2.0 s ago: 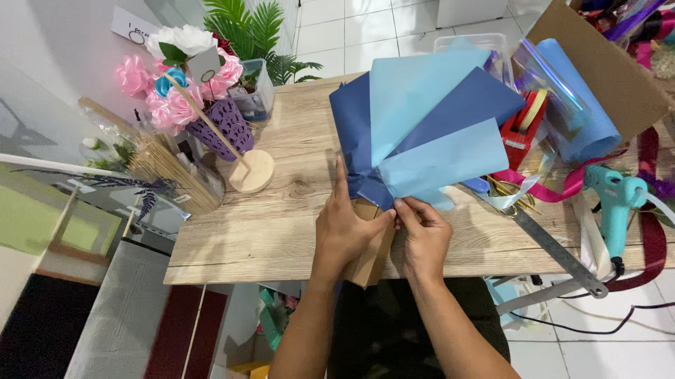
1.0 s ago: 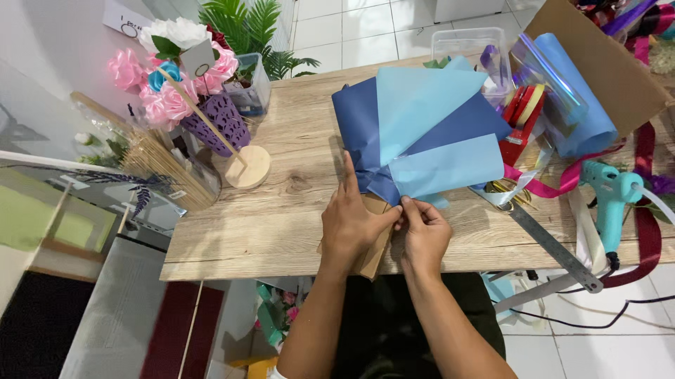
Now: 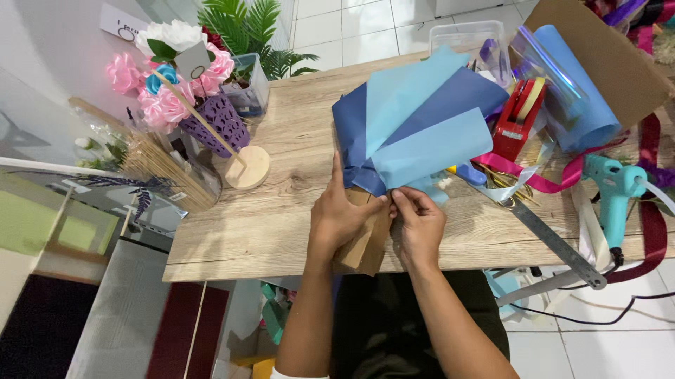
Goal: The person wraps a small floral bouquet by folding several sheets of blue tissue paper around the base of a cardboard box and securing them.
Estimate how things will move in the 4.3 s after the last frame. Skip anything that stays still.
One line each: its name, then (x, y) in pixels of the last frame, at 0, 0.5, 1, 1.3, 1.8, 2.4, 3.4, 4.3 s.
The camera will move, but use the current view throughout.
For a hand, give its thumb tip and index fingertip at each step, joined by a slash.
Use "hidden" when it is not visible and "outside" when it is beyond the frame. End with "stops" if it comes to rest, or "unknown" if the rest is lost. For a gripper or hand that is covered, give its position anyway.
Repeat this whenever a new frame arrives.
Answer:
blue paper-wrapped bouquet with cardboard box base: (388, 139) (386, 138) (389, 138) (387, 139) (378, 157) (374, 153) (350, 158) (352, 158)
folded light blue paper sheet: (435, 148) (436, 146) (441, 147) (448, 142) (474, 144) (435, 174) (393, 178) (392, 182)
left hand: (385, 201)/(334, 153) (387, 201)/(336, 151) (388, 202)/(338, 151) (391, 216)/(357, 152) (372, 223)/(373, 179) (388, 184)/(382, 185) (345, 183)/(342, 186) (348, 176)/(340, 184)
right hand: (394, 192)/(396, 190) (394, 185)/(393, 194) (399, 185)/(399, 193) (416, 180)/(418, 184) (470, 171)/(466, 165) (423, 183)/(423, 183) (433, 167)/(434, 176) (433, 171)/(440, 179)

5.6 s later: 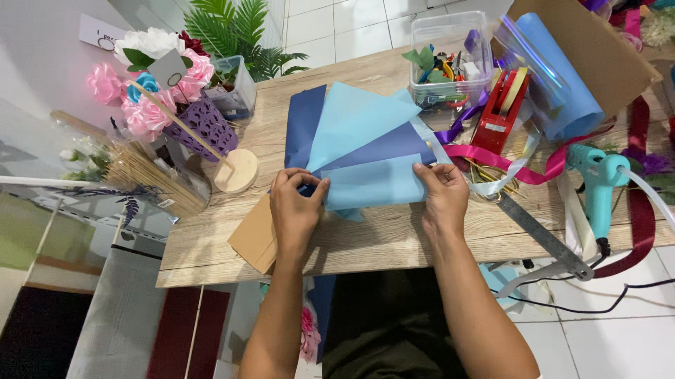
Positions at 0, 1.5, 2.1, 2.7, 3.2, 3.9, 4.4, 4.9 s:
blue paper-wrapped bouquet with cardboard box base: (329, 160) (327, 159) (325, 163) (323, 164) (335, 161) (327, 162) (320, 164) (315, 164)
folded light blue paper sheet: (373, 182) (370, 188) (369, 188) (368, 190) (373, 196) (369, 208) (366, 208) (372, 210)
left hand: (327, 179)/(320, 185) (323, 182)/(314, 177) (306, 190)/(317, 170) (316, 197)/(321, 177) (326, 200)/(328, 172) (353, 202)/(348, 186) (373, 195)/(372, 173) (366, 194)/(366, 171)
right hand: (415, 164)/(433, 169) (416, 164)/(439, 170) (414, 164)/(439, 170) (415, 166)/(440, 171) (520, 134)/(522, 139) (513, 139)/(516, 141) (388, 184)/(385, 173) (374, 188)/(373, 172)

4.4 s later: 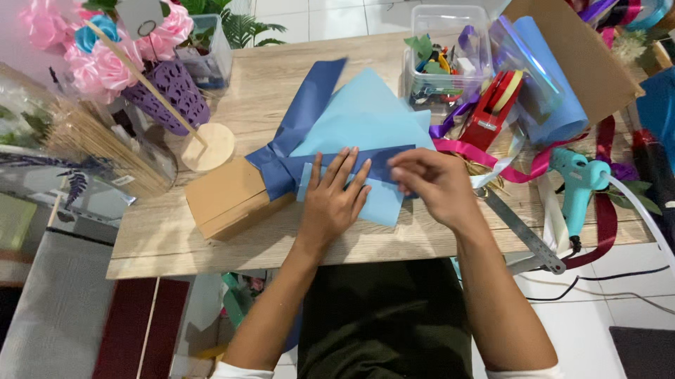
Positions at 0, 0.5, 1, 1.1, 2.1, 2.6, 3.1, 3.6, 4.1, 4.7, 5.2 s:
blue paper-wrapped bouquet with cardboard box base: (316, 147) (310, 146) (311, 144) (311, 145) (309, 146) (320, 144) (319, 135) (355, 113) (337, 111) (331, 118) (347, 110)
folded light blue paper sheet: (364, 198) (368, 200) (369, 203) (368, 203) (361, 193) (351, 190) (352, 174) (393, 73) (343, 67) (338, 73) (375, 78)
left hand: (372, 184)/(373, 161) (363, 183)/(365, 158) (358, 183)/(362, 159) (358, 182)/(362, 159) (350, 179)/(344, 151) (288, 186)/(257, 158) (280, 203)/(245, 150) (364, 170)/(306, 135) (345, 144)/(314, 143) (336, 153)/(303, 147) (340, 143)/(308, 147)
right hand: (392, 174)/(391, 162) (372, 177)/(374, 160) (367, 178)/(371, 164) (367, 177)/(371, 164) (371, 168)/(396, 160) (399, 177)/(406, 176) (429, 162)/(423, 168) (364, 195)/(382, 163) (365, 188)/(385, 160) (490, 112)/(491, 116) (482, 143)/(479, 146)

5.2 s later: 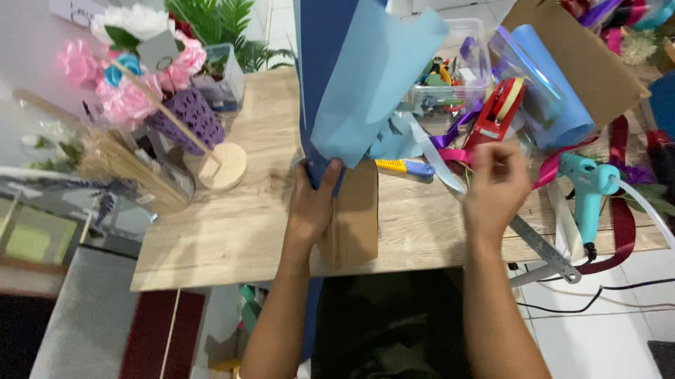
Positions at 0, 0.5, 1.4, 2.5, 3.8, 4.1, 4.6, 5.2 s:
blue paper-wrapped bouquet with cardboard box base: (346, 121) (350, 115) (342, 107) (345, 111) (352, 114) (351, 114) (349, 114) (330, 92)
folded light blue paper sheet: (371, 89) (382, 83) (379, 71) (378, 79) (386, 81) (384, 82) (378, 82) (257, 138)
left hand: (338, 152)/(311, 158) (344, 151)/(317, 153) (338, 151)/(313, 155) (339, 150)/(313, 153) (348, 151)/(318, 152) (348, 150)/(317, 151) (341, 150)/(313, 152) (288, 159)/(312, 142)
right hand: (483, 146)/(480, 149) (355, 166)/(355, 165) (348, 154)/(365, 139) (360, 162)/(362, 155) (364, 165)/(370, 154) (366, 160)/(369, 158) (361, 159)/(384, 180) (364, 180)/(413, 122)

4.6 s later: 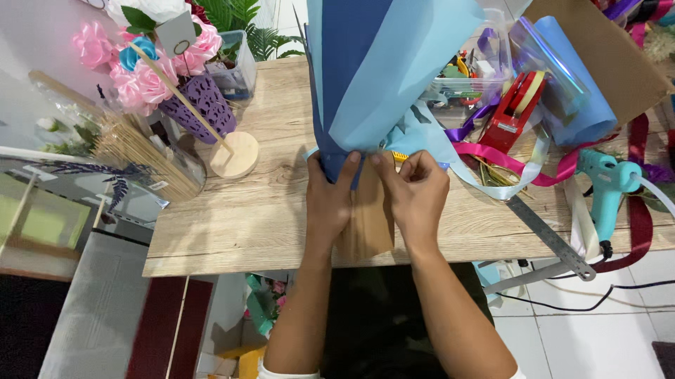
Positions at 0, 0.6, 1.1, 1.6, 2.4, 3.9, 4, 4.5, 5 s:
blue paper-wrapped bouquet with cardboard box base: (367, 111) (347, 88) (387, 84) (385, 83) (364, 101) (380, 57) (384, 37) (355, 93) (353, 83)
folded light blue paper sheet: (399, 79) (272, 132) (307, 125) hidden hidden hidden hidden hidden hidden
square light blue paper sheet: hidden (338, 175) (338, 175) (338, 175) (338, 175) (338, 175) (338, 175) (338, 175) (318, 158)
left hand: (359, 147)/(328, 148) (300, 155)/(324, 138) (282, 143)/(286, 133) (252, 158)/(261, 144) (253, 148)/(275, 144) (262, 154)/(268, 155) (299, 158)/(299, 159) (332, 172)/(311, 145) (294, 164)/(273, 140)
right hand: (377, 157)/(399, 178) (380, 177)/(432, 120) (420, 129)/(470, 89) (424, 136)/(469, 92) (418, 149)/(452, 96) (406, 129)/(454, 72) (403, 123)/(448, 62) (363, 124)/(385, 83) (399, 130)/(409, 103)

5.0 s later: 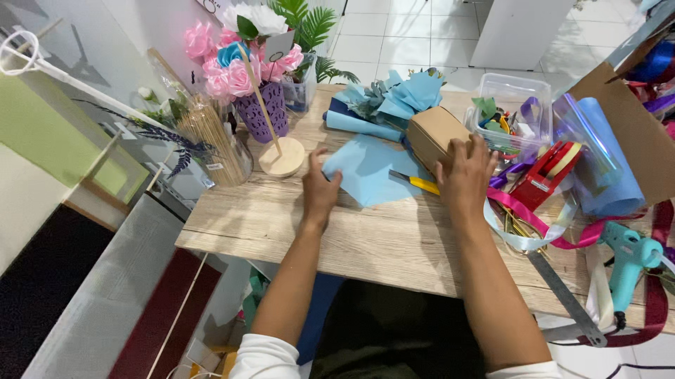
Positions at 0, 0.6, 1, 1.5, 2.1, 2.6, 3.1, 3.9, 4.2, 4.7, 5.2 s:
square light blue paper sheet: (366, 171) (375, 167) (386, 188) (380, 171) (375, 192) (363, 190) (363, 190) (369, 196) (387, 202) (394, 208) (392, 210)
left hand: (338, 174)/(325, 149) (316, 154)/(340, 155) (368, 184)/(347, 143) (359, 172)/(356, 166) (360, 195)/(357, 181) (364, 204)/(353, 182) (365, 190)/(370, 178) (372, 204)/(367, 180) (381, 212)/(377, 184) (396, 224)/(391, 196) (394, 224)/(389, 196)
right hand: (438, 165)/(453, 143) (400, 178)/(399, 175) (412, 169)/(412, 167) (412, 173)/(413, 174) (395, 185)/(401, 182) (378, 205)/(375, 198) (377, 212)/(366, 203) (387, 232)/(382, 211) (460, 215)/(458, 207) (536, 175)/(539, 180) (545, 199)/(546, 199)

